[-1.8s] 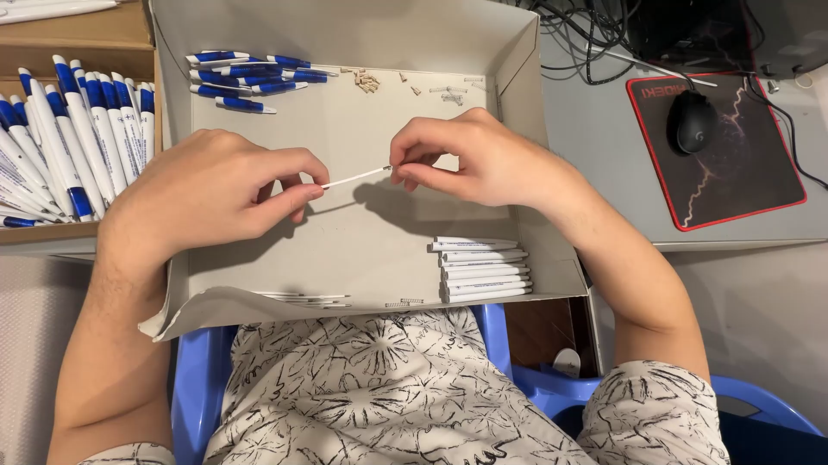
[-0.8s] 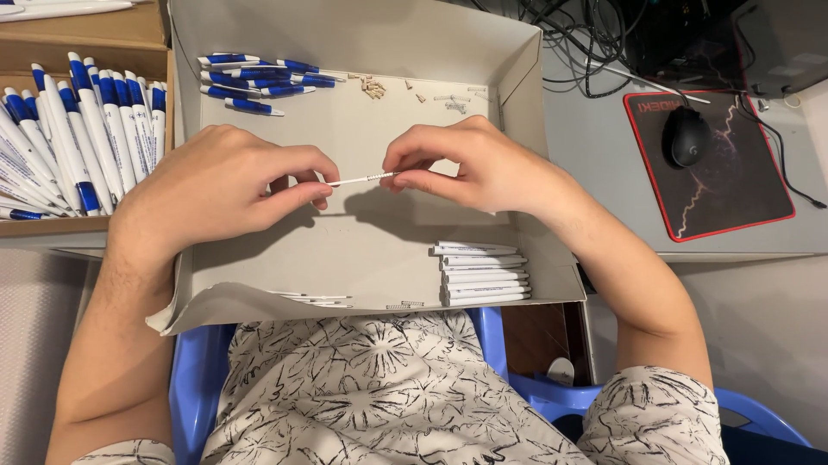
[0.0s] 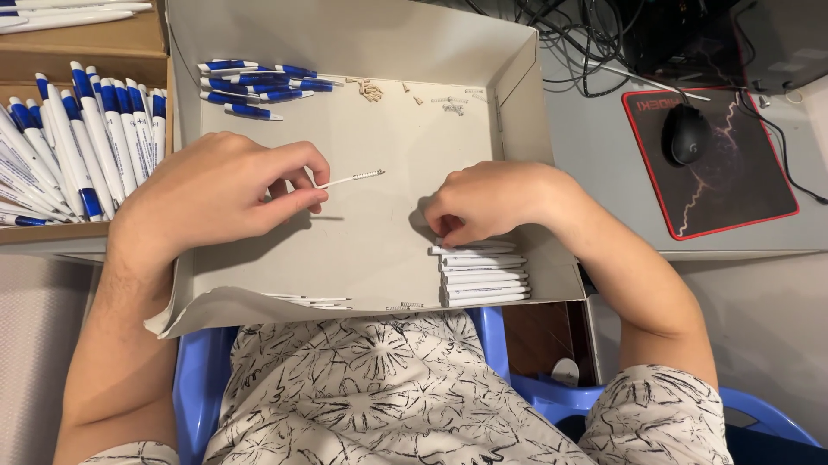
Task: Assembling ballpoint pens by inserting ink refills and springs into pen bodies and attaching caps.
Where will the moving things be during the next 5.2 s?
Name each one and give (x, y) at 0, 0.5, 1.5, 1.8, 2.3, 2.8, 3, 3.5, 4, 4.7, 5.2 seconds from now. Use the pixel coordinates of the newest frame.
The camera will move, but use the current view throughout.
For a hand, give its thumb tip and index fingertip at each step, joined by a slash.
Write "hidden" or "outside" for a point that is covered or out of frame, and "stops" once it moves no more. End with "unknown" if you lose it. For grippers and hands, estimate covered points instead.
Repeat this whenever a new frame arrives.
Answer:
small metal spring: (366, 174) (368, 178) (374, 188) (375, 188) (376, 190) (380, 190) (380, 195) hidden hidden hidden hidden
white pen barrel: (474, 244) (472, 236) (413, 192) (411, 190) (398, 190) (395, 191) (395, 195) (402, 192) (409, 189) (447, 173) (449, 182)
left hand: (314, 195)/(315, 191) (314, 196)/(315, 191) (318, 197)/(317, 195) (319, 197)/(318, 196) (327, 214)/(345, 188) (319, 193)/(329, 167) (320, 198)/(327, 176) (355, 209)/(372, 178) (394, 200)/(421, 161) (354, 292)/(343, 282) (393, 286)/(390, 297)
right hand: (452, 242)/(460, 237) (451, 233)/(458, 229) (408, 200)/(414, 189) (410, 198)/(418, 188) (401, 198)/(403, 188) (400, 202)/(402, 192) (398, 206)/(398, 195) (405, 202)/(403, 193) (411, 201)/(407, 189) (439, 178)/(445, 171) (443, 179)/(447, 171)

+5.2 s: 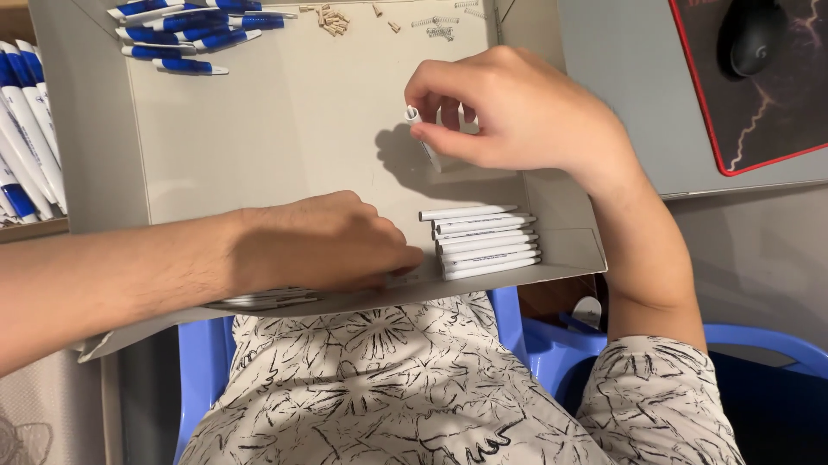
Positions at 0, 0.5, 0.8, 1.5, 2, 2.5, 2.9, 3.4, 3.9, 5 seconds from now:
white pen barrel: (422, 136) (425, 144) (430, 139) (448, 169) (447, 166) (449, 169) (453, 163) (454, 167) (461, 170) (449, 165)
small beige click piece: (395, 27) (395, 27) (395, 27) (395, 27) (408, 53) (427, 88) (446, 126) (440, 137) hidden (436, 138)
left hand: (378, 260)/(376, 273) (377, 240)/(369, 268) (364, 245)/(364, 260) (308, 146)/(305, 163) (364, 29)/(368, 32) (383, 31)/(387, 21) (423, 118)/(434, 123) (420, 135)/(431, 129) (434, 143)/(438, 136) (172, 49)/(193, 67)
right hand: (422, 129)/(427, 118) (423, 137)/(427, 127) (433, 136)/(438, 125) (453, 164)/(455, 152) (449, 160)/(454, 148) (447, 160)/(453, 147) (446, 160)/(457, 143) (447, 161)/(454, 146) (449, 159)/(451, 144) (444, 157)/(448, 143)

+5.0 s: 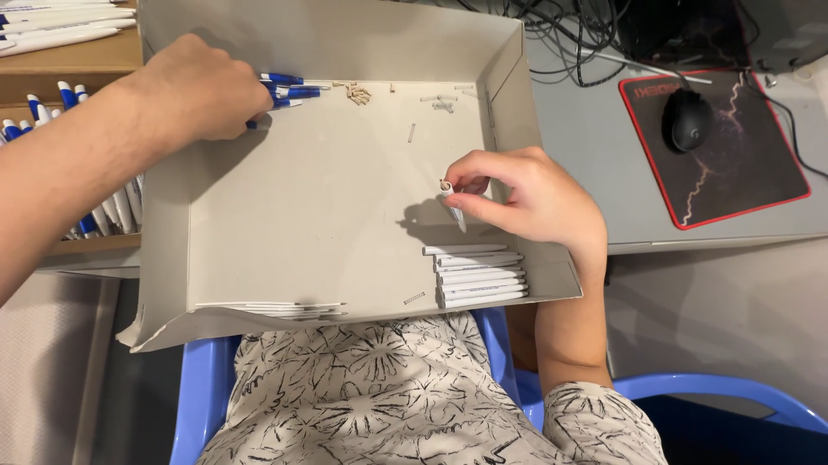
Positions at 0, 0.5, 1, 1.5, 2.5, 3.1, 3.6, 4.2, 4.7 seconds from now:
white pen barrel: (454, 207) (454, 204) (448, 205) (447, 204) (449, 203) (431, 199) (408, 209) (408, 213) (411, 215)
blue and white pen cap: (254, 124) (380, 199) (416, 196) (417, 195) (429, 203) (376, 207) (318, 219) (313, 223) (321, 224)
small beige click piece: (445, 185) (441, 189) (434, 200) (433, 199) hidden hidden hidden hidden hidden
left hand: (232, 110)/(243, 123) (379, 212)/(382, 197) (400, 197)/(395, 192) (371, 199)/(389, 191) (433, 216)/(446, 197) (372, 201)/(364, 230) (311, 231)/(341, 213) (301, 233)/(312, 217) (312, 236)/(327, 218)
right hand: (450, 201)/(454, 190) (453, 198)/(449, 191) (451, 205)/(442, 199) (452, 204)/(441, 199) (460, 206)/(470, 194) (470, 205)/(460, 193) (461, 213)/(448, 204) stops

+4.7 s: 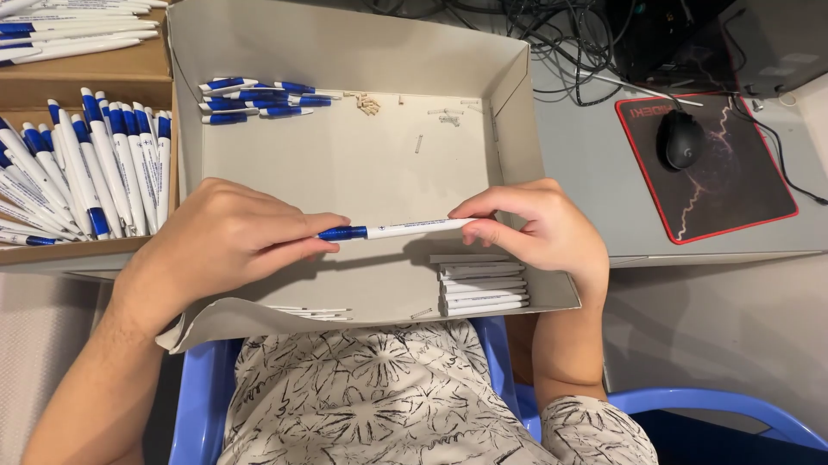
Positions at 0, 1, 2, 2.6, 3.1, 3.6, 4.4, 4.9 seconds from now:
blue and white pen cap: (340, 234) (341, 230) (342, 237) (343, 237) (346, 233) (342, 215) (345, 230) (346, 234)
left hand: (325, 245)/(340, 229) (332, 241)/(341, 226) (335, 249)/(344, 235) (337, 249)/(349, 232) (338, 243)/(344, 229) (337, 227)/(346, 214) (336, 236)/(343, 227) (339, 241)/(348, 232)
right hand: (468, 226)/(458, 222) (464, 232)/(456, 226) (459, 236)/(451, 231) (458, 229)/(452, 228) (456, 223)/(449, 225) (460, 212)/(450, 214) (454, 231)/(441, 217) (455, 229)/(446, 225)

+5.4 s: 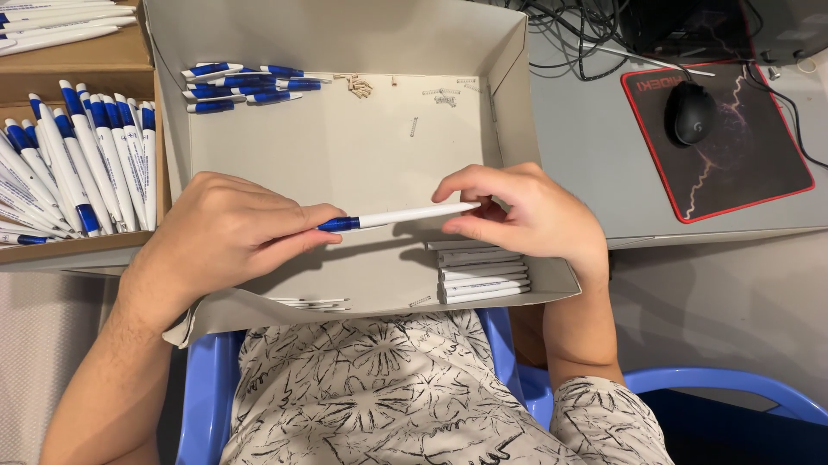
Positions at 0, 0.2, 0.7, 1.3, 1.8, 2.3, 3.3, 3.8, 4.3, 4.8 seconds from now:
right hand: (446, 226)/(442, 203) (450, 218)/(445, 210) (447, 226)/(444, 206) (453, 216)/(448, 211) (450, 220)/(446, 218) (448, 224)/(448, 219) (450, 218)/(449, 224) (448, 220)/(443, 220) stops

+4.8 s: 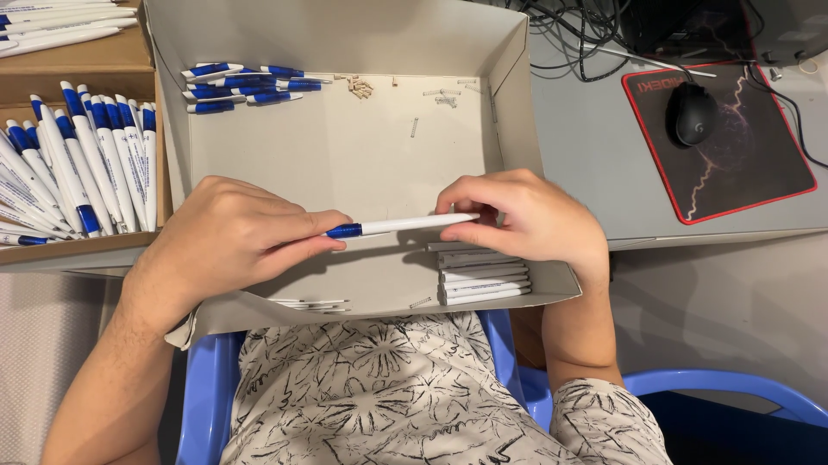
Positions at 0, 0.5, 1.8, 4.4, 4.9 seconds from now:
white pen barrel: (418, 222) (417, 222) (416, 221) hidden (65, 44)
blue and white pen cap: (342, 231) (340, 231) (340, 230) hidden outside
right hand: (447, 233)/(447, 218) (449, 227)/(444, 224) (449, 225)/(444, 228) (454, 217)/(438, 225) (455, 216)/(439, 224)

